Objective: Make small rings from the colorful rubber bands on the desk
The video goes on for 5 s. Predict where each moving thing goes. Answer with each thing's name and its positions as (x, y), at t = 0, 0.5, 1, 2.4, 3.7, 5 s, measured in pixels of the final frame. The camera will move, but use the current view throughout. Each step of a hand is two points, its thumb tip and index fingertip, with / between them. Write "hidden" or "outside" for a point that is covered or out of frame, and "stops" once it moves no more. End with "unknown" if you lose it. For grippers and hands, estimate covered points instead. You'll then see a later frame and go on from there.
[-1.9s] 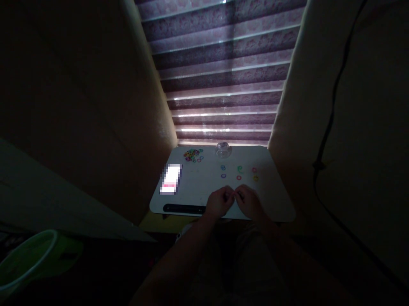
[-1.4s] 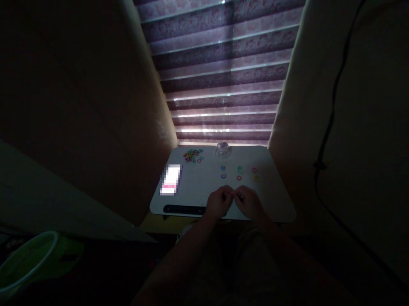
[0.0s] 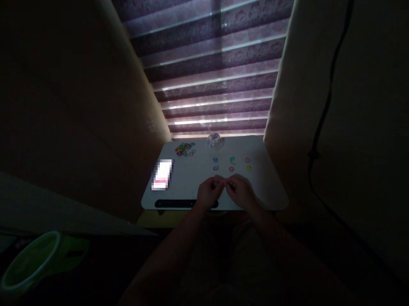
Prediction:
red rubber band: (226, 181) (226, 181) (226, 183) (233, 167) stops
pink rubber band: (190, 155) (190, 155) (190, 155) (190, 155) (191, 154) (205, 177)
left hand: (224, 183)/(221, 184) (224, 185)/(222, 182) (225, 185)/(222, 187) (233, 168)/(230, 169) (201, 163)/(195, 156) (205, 177)/(204, 179)

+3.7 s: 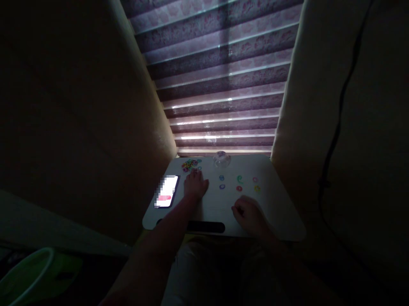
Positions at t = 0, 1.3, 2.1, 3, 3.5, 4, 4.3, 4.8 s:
pink rubber band: (197, 171) (210, 198) (233, 206) stops
left hand: (206, 181)/(201, 172) (211, 198)/(210, 199) (233, 207)/(230, 207) (231, 208)/(232, 209) (231, 209)/(231, 209) (233, 211)/(236, 209) (231, 208)/(232, 210) (233, 208)/(231, 208)
right hand: (234, 207)/(239, 213) (235, 207)/(238, 212) (234, 207)/(236, 211) (235, 208)/(235, 211) (234, 209)/(236, 211) (234, 208)/(238, 214) (233, 207)/(237, 213) (235, 209)/(232, 208)

